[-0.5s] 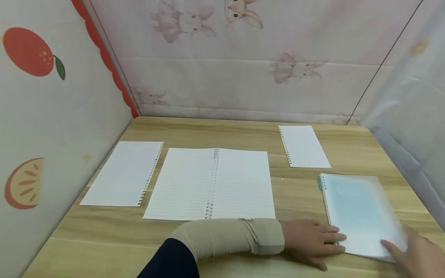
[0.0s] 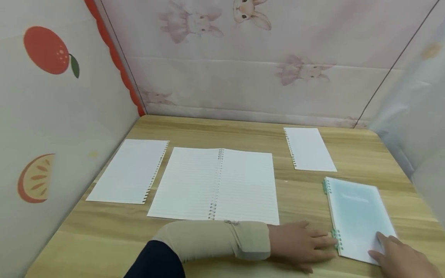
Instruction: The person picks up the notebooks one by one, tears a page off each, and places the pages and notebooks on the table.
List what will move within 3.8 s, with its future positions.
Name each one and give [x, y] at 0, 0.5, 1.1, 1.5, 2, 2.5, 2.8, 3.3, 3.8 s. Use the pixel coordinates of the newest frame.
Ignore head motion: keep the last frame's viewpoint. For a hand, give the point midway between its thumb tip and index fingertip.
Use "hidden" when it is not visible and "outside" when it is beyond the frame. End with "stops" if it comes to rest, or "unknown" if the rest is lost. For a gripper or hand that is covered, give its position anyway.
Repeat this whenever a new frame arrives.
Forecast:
blue spiral notebook: [216, 185] [216, 185] [216, 185] [216, 186] [219, 186] [232, 182] [243, 180] [248, 184] hidden
left hand: [322, 264] [251, 235] [175, 210] [176, 207] [167, 194] [197, 184] [221, 188] [255, 197] unknown

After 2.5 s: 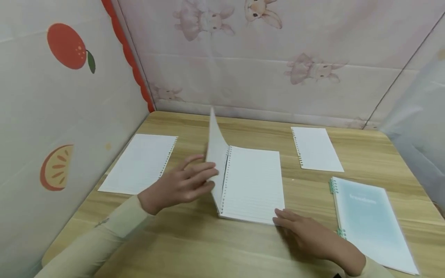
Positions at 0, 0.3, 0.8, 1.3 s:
blue spiral notebook: [240, 179] [250, 177] [255, 181] hidden
left hand: [207, 180] [229, 184] [262, 194] unknown
right hand: [276, 224] [277, 214] [288, 183] unknown

